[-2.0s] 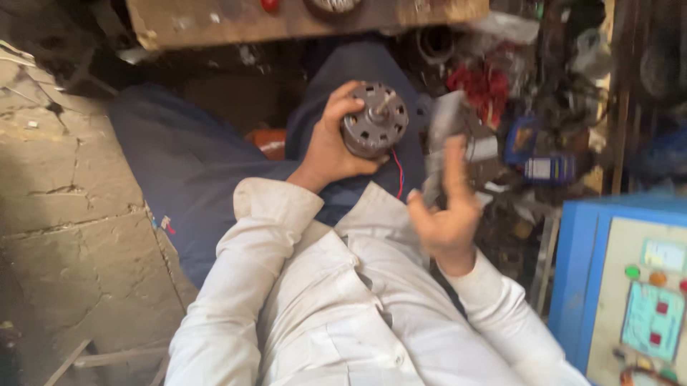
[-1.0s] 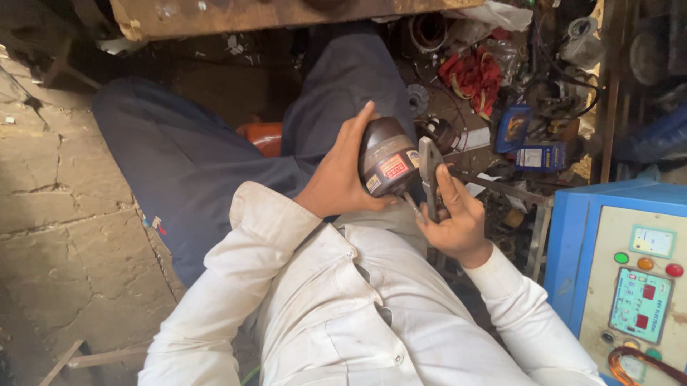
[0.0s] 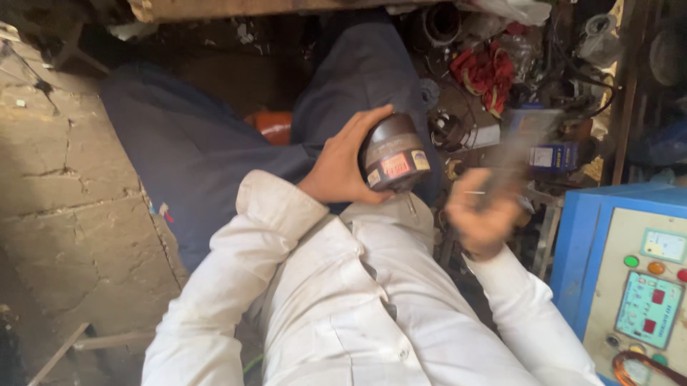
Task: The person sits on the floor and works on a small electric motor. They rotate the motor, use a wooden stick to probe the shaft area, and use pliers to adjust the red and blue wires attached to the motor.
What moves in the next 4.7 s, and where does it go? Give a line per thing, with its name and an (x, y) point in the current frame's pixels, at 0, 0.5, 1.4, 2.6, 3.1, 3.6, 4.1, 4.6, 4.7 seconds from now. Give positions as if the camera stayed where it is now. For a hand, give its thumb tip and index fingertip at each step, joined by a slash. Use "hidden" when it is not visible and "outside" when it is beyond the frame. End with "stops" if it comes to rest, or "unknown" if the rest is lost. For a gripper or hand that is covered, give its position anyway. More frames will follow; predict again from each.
small brown electric motor with red and blue wires: (393, 153) (372, 100) (366, 101) (368, 104) (366, 100) (365, 101) (358, 99) (361, 104) (351, 103)
dark metal pliers: (507, 161) (406, 212) (371, 187) stops
left hand: (389, 192)/(388, 104) (391, 142)/(338, 57) (384, 134)/(334, 52) (364, 141)/(366, 59) (369, 129)/(366, 63) (370, 129)/(362, 64) (378, 133)/(344, 58) (378, 139)/(341, 58) (379, 144)/(343, 61)
right hand: (447, 209)/(459, 186) (411, 229)/(406, 195) (416, 126)/(411, 158) (414, 121)/(414, 112) (410, 109)/(407, 115) (406, 107)/(404, 109) (385, 112)/(387, 107) (351, 137)/(385, 88) (356, 129)/(365, 90)

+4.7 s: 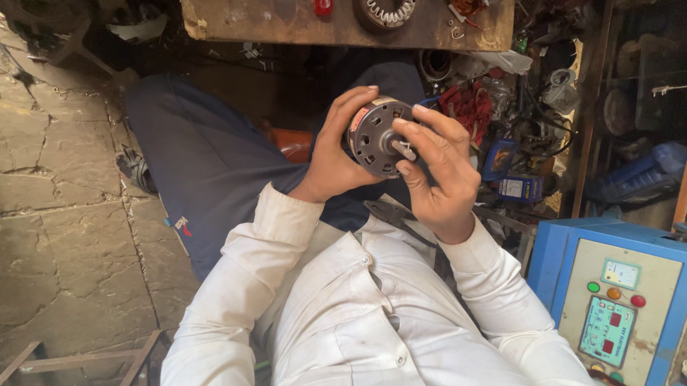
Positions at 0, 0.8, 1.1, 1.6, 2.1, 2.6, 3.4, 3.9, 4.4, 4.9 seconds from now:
small brown electric motor with red and blue wires: (381, 135) (378, 135) (382, 151) (363, 121) (359, 129) (382, 172) (390, 175) (389, 163) (388, 167) (392, 169)
left hand: (396, 172)/(374, 95) (382, 187)/(376, 109) (350, 149)/(391, 128) (313, 105)/(385, 112) (343, 165)/(364, 102) (398, 189)/(366, 123) (404, 188)/(373, 125) (401, 169)/(367, 119) (404, 184)/(371, 119) (406, 192)/(380, 117)
right hand: (391, 161)/(404, 127) (497, 147)/(489, 135) (476, 141)/(492, 118) (387, 174)/(376, 169) (407, 201)/(400, 188) (422, 189)/(446, 146) (348, 207)/(422, 149) (346, 195)/(409, 148) (350, 194)/(414, 144) (361, 205)/(406, 149)

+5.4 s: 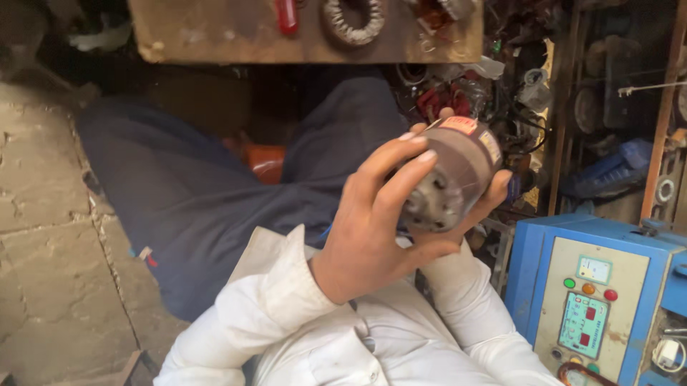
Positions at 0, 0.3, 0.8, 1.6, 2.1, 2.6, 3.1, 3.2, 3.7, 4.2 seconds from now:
small brown electric motor with red and blue wires: (451, 174) (429, 184) (409, 195) (448, 201) (422, 183) (391, 152) (401, 144) (393, 143) (390, 172) (394, 175)
left hand: (454, 247)/(430, 156) (431, 247)/(360, 168) (392, 269)/(335, 174) (452, 219)/(441, 231) (416, 253)/(362, 163) (336, 161)/(375, 115) (338, 147)/(384, 125) (330, 143)/(383, 123) (321, 141)/(407, 123) (324, 157)/(405, 136)
right hand: (515, 175)/(449, 119) (493, 236)/(468, 115) (448, 277)/(469, 129) (494, 183)/(427, 134) (455, 264)/(468, 133) (435, 213)/(436, 191) (387, 247)/(574, 175) (382, 242)/(538, 155) (332, 242)/(445, 158) (319, 223)/(461, 184)

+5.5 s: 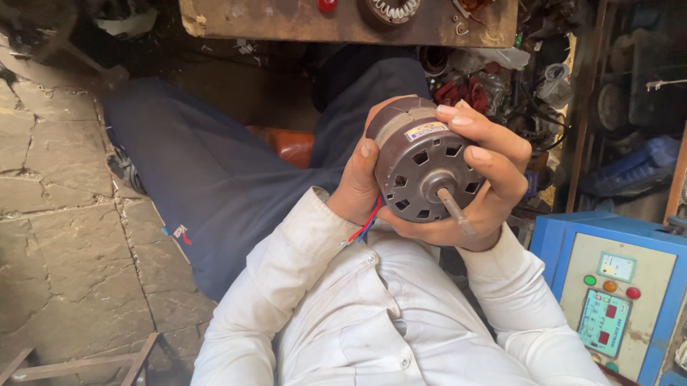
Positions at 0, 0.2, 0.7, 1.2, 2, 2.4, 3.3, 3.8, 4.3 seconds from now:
small brown electric motor with red and blue wires: (425, 160) (423, 158) (428, 160) (436, 166) (449, 179) (451, 184) (451, 197) (443, 188) (444, 183)
left hand: (363, 142)/(412, 108) (357, 153)/(403, 106) (361, 146)/(408, 108) (365, 147)/(417, 108) (373, 156)/(429, 117) (368, 180)/(421, 113) (362, 200)/(428, 124) (352, 194)/(428, 117) (350, 184)/(430, 114)
right hand: (373, 208)/(464, 150) (369, 207)/(475, 154) (368, 210)/(482, 156) (367, 207)/(496, 160) (384, 239)/(539, 193) (374, 208)/(556, 213) (364, 238)/(573, 255) (363, 239)/(549, 227) (385, 225)/(537, 219)

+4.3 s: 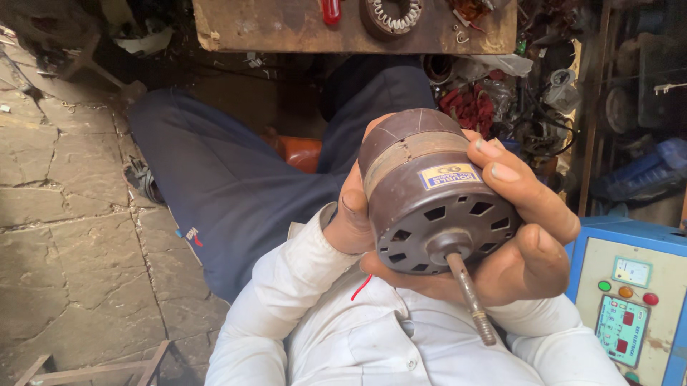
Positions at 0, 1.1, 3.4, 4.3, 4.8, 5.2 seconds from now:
small brown electric motor with red and blue wires: (439, 192) (450, 187) (383, 129) (389, 122) (392, 123) (368, 110)
long thin stick-like bolt: hidden hidden hidden (420, 106) (417, 110) (394, 114)
left hand: (345, 193)/(427, 122) (363, 176)/(431, 127) (345, 106)/(373, 111) (355, 104)/(369, 103) (357, 107)/(368, 104) (342, 97)/(347, 83)
right hand: (382, 233)/(528, 229) (373, 236)/(529, 212) outside (444, 105)/(459, 99) (437, 115)/(453, 103) (411, 120)/(428, 113)

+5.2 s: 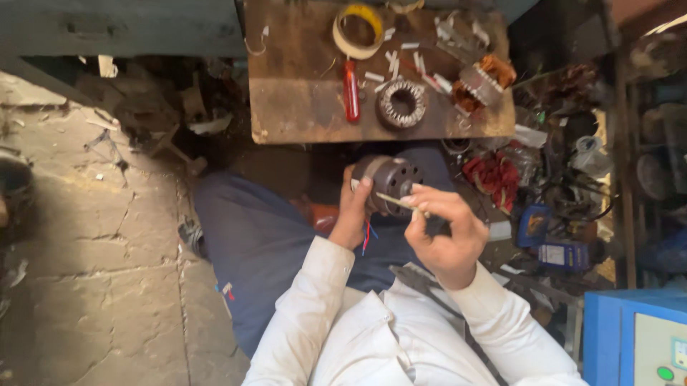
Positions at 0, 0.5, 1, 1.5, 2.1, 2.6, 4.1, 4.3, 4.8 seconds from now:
small brown electric motor with red and blue wires: (388, 184) (300, 143) (296, 150) (300, 146) (302, 144) stops
long thin stick-like bolt: (401, 204) (348, 157) (342, 158) (338, 155) (338, 163) (329, 169) (331, 166) (333, 166) (330, 160)
left hand: (364, 176)/(368, 162) (263, 145)/(277, 130) (260, 154)/(267, 132) (267, 153)/(265, 127) (272, 153)/(266, 129) (274, 153)/(270, 129) stops
right hand: (416, 207)/(428, 204) (375, 159)/(385, 149) (366, 157)/(378, 156) (365, 155)/(375, 150) (363, 167)/(377, 161) (350, 176)/(365, 174) (352, 173)/(366, 168) (353, 171)/(367, 166) (343, 165)/(353, 157)

